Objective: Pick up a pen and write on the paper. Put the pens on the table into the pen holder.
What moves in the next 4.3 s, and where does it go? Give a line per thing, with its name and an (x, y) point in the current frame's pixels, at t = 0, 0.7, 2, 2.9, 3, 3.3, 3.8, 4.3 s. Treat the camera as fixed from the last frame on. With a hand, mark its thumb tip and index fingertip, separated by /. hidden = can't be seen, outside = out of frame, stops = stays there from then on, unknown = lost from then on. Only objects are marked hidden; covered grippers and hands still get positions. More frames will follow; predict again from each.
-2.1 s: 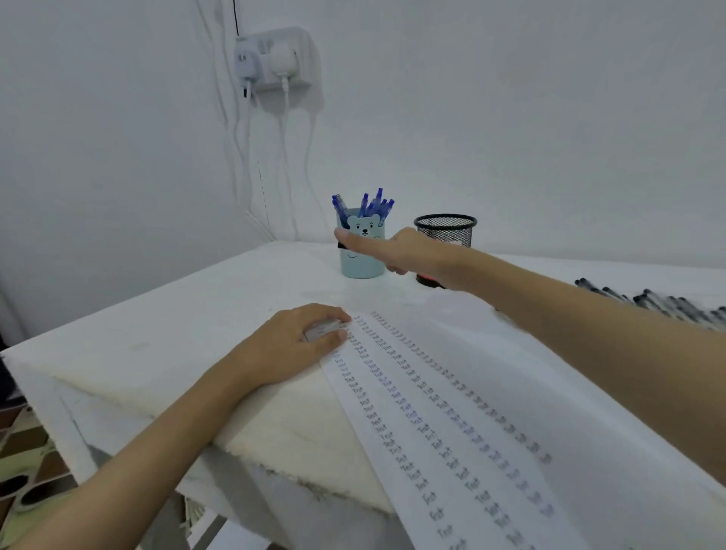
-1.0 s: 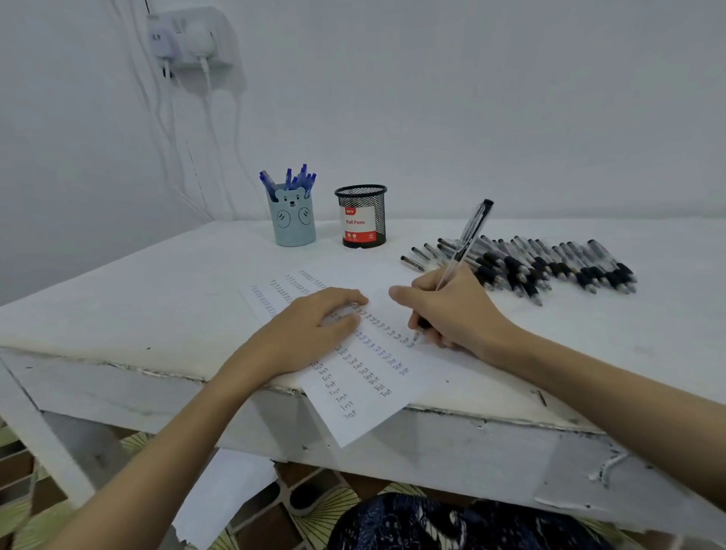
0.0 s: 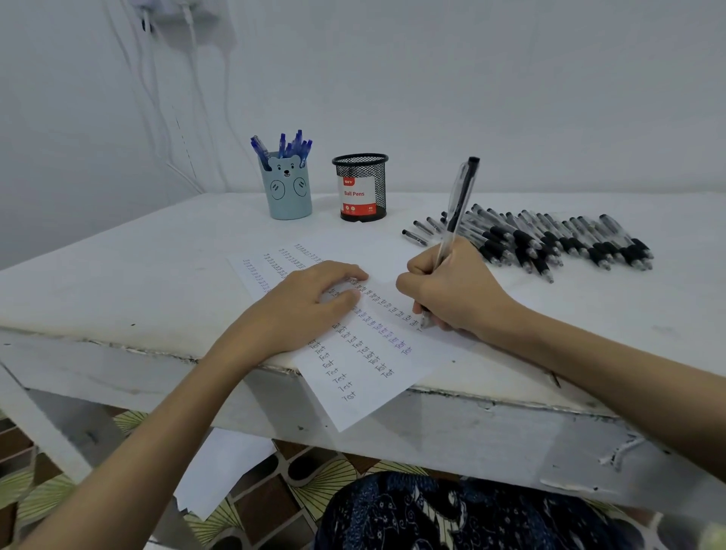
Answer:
white paper sheet with writing: (349, 325) (349, 325) (349, 325) (357, 319) (367, 319) (383, 306) (396, 284) (409, 278)
black ballpoint pen: (448, 240) (444, 238) (454, 254) (464, 253) (468, 241) (460, 226) (482, 211) (588, 213)
left hand: (356, 287)/(373, 271) (357, 289)/(374, 273) (359, 284)/(348, 266) (361, 287)/(353, 267) (365, 289)/(361, 267) (372, 280)/(376, 260) (388, 268)/(402, 252) (448, 230)/(414, 251)
right hand: (407, 279)/(441, 289) (410, 279)/(437, 293) (437, 218)/(437, 247) (446, 227)/(448, 240) (447, 219)/(450, 235) (445, 220)/(459, 222) (483, 221)/(490, 221) (567, 202)/(579, 212)

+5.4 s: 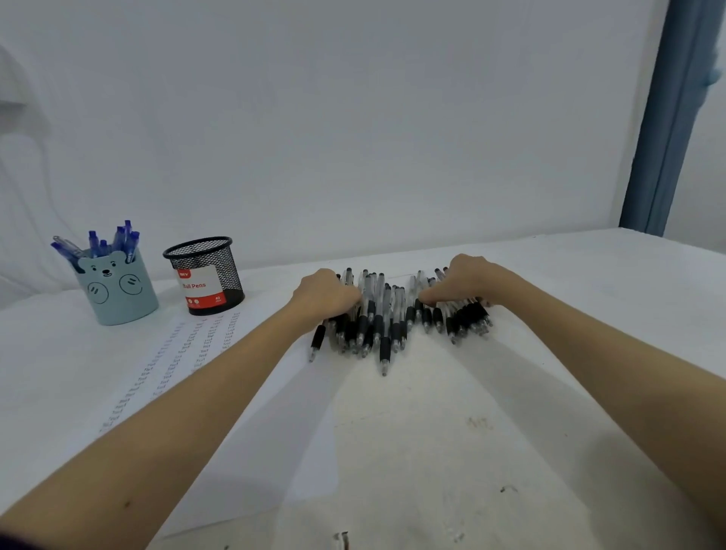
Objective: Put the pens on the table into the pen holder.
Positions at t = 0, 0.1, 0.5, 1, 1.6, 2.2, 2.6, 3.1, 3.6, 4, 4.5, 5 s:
bunch of black pens: (331, 314) (335, 315) (337, 314) (327, 308) (306, 275) (304, 265) (309, 275) (287, 238) (129, 188) (163, 210) (162, 206) (197, 245)
bunch of black pens: (459, 306) (460, 307) (462, 304) (472, 291) (461, 233) (455, 259) (450, 259) (411, 228) (246, 173) (212, 193) (216, 212) (215, 230)
left hand: (347, 298)/(337, 294) (353, 298)/(342, 296) (364, 299)/(348, 299) (355, 289)/(343, 299) (322, 248)/(319, 252) (320, 238)/(317, 260) (327, 236)/(317, 269) (297, 208)/(297, 219) (141, 154)/(143, 169) (164, 182)/(165, 194) (165, 181)/(151, 187) (170, 202)/(174, 202)
right hand: (426, 299)/(456, 291) (426, 301)/(454, 290) (445, 297)/(451, 287) (440, 277)/(461, 277) (432, 213)/(451, 206) (431, 251)/(437, 250) (425, 254)/(427, 253) (379, 220)/(381, 224) (225, 159)/(231, 169) (199, 179)/(201, 186) (205, 203)/(208, 207) (178, 198)/(211, 195)

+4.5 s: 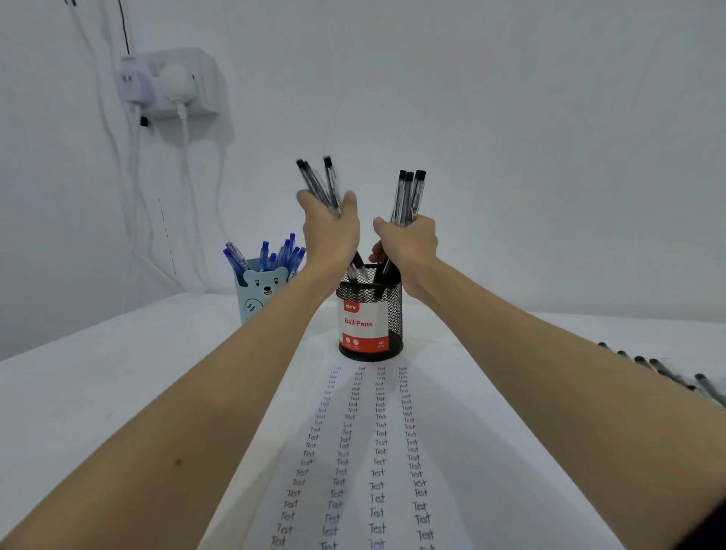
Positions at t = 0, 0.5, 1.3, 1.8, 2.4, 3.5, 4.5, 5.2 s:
bunch of black pens: (339, 221) (363, 272) hidden hidden hidden hidden hidden hidden
bunch of black pens: (398, 236) (393, 257) (388, 274) hidden hidden hidden hidden hidden
bunch of black pens: hidden hidden hidden (613, 434) (607, 429) (575, 332) (581, 331) (342, 161)
bunch of black pens: hidden hidden hidden outside outside outside outside (479, 170)
left hand: (348, 193)/(329, 199) (347, 218)/(346, 218) (336, 192)/(349, 188) (497, 278)/(489, 252) (684, 399)/(579, 367) (605, 308)/(583, 312) (608, 289)/(590, 327) (352, 110)/(349, 146)
right hand: (381, 224)/(386, 228) (359, 214)/(388, 215) (360, 195)/(417, 212) (643, 299)/(671, 320) (681, 388)/outside outside outside (449, 149)/(441, 176)

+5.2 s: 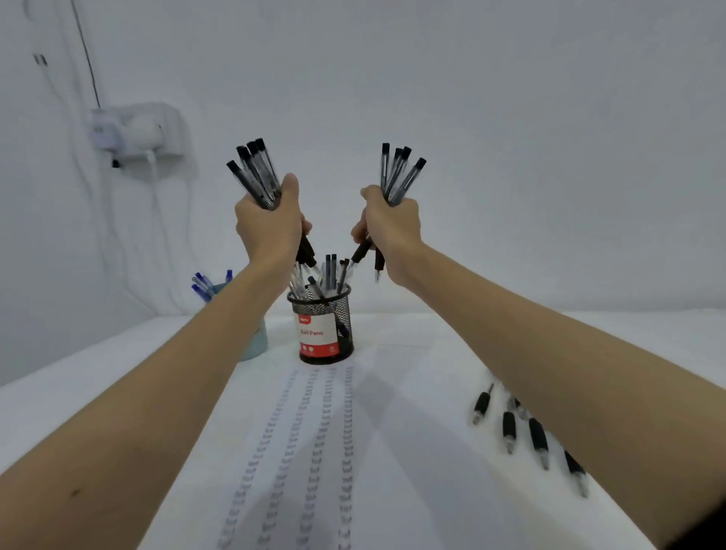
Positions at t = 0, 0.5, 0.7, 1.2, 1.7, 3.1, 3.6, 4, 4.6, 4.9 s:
bunch of black pens: (279, 210) (287, 257) (295, 270) (307, 296) hidden hidden hidden hidden hidden hidden
bunch of black pens: (386, 210) (336, 243) (335, 241) (329, 269) (329, 279) hidden hidden hidden hidden hidden
bunch of black pens: hidden hidden hidden hidden hidden (502, 395) (503, 403) (512, 398) (494, 406) (506, 370)
bunch of black pens: hidden hidden hidden hidden hidden (565, 408) (582, 417) (588, 417) (584, 386) (623, 342)
left hand: (285, 171)/(286, 197) (293, 223)/(290, 247) (308, 242)/(301, 245) (269, 234)/(292, 231) (271, 236)/(283, 236) (366, 236)/(375, 241) (531, 384)/(497, 356) (532, 387)/(516, 377) (521, 382)/(507, 382) (522, 354)/(507, 351)
right hand: (365, 194)/(361, 214) (320, 221)/(319, 244) (311, 237)/(322, 234) (338, 219)/(324, 241) (334, 204)/(332, 237) (424, 243)/(433, 262) (543, 378)/(604, 388) (546, 379)/(605, 384) (555, 381)/(551, 371) (571, 303)/(594, 320)

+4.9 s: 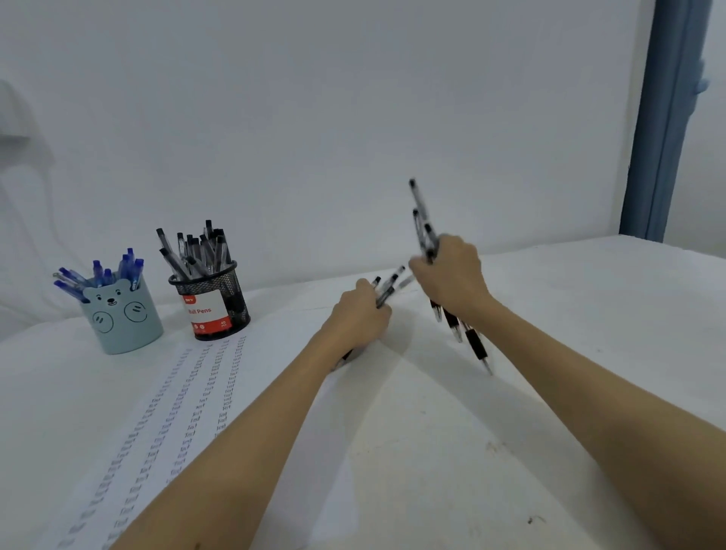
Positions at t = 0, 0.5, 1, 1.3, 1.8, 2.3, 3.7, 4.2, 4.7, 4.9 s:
bunch of black pens: (369, 315) (360, 279) (360, 289) (355, 295) (342, 281) (92, 205) (167, 234) (164, 247) (179, 249) (179, 253)
bunch of black pens: (445, 278) (446, 279) (437, 283) (438, 281) (434, 282) (238, 192) (214, 234) (215, 235) (215, 240) (217, 242)
left hand: (385, 300)/(374, 300) (374, 252)/(366, 261) (378, 248)/(361, 261) (374, 250)/(357, 254) (344, 229)/(343, 259) (74, 143)/(87, 170) (171, 202)/(177, 216) (165, 186)/(151, 200) (139, 203)/(168, 207) (147, 190)/(183, 190)
right hand: (415, 252)/(430, 264) (421, 236)/(442, 256) (415, 263)/(427, 272) (413, 258)/(416, 262) (408, 255)/(416, 267) (219, 159)/(219, 181) (204, 215)/(209, 228) (186, 194)/(201, 206) (200, 196)/(212, 216) (190, 220)/(203, 231)

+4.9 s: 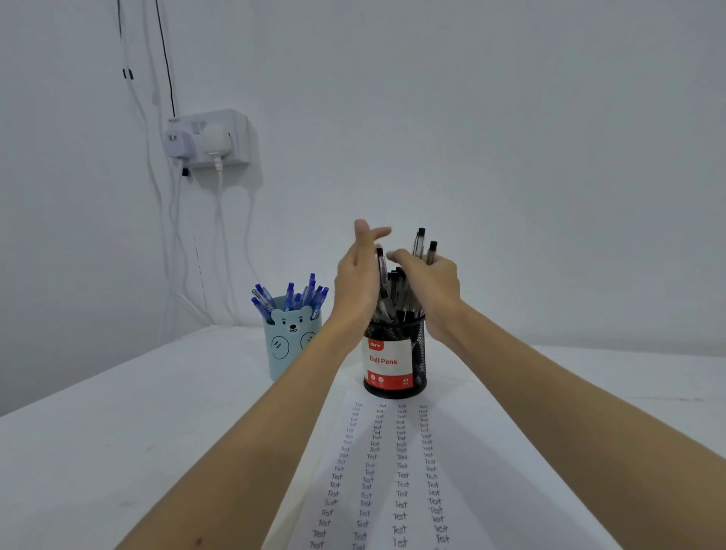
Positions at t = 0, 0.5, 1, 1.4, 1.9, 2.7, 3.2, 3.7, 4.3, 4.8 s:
bunch of black pens: (416, 284) (417, 281) (413, 292) (412, 292) (412, 293) (411, 281) (410, 298) hidden hidden hidden
left hand: (364, 217)/(392, 221) (391, 306)/(340, 243) (372, 268)/(377, 233) (372, 243)/(394, 240) (369, 250)/(389, 256) (380, 273)/(373, 255) (384, 255)/(404, 227) (396, 252)/(406, 243) (361, 261)/(356, 249) (369, 430)/(384, 396)
right hand: (388, 254)/(398, 268) (392, 310)/(399, 294) (389, 260)/(406, 248) (403, 250)/(390, 248) (395, 261)/(409, 258) (394, 294)/(406, 275) (419, 306)/(394, 275) (422, 308)/(417, 300) (427, 304)/(423, 300) (487, 455)/(488, 419)

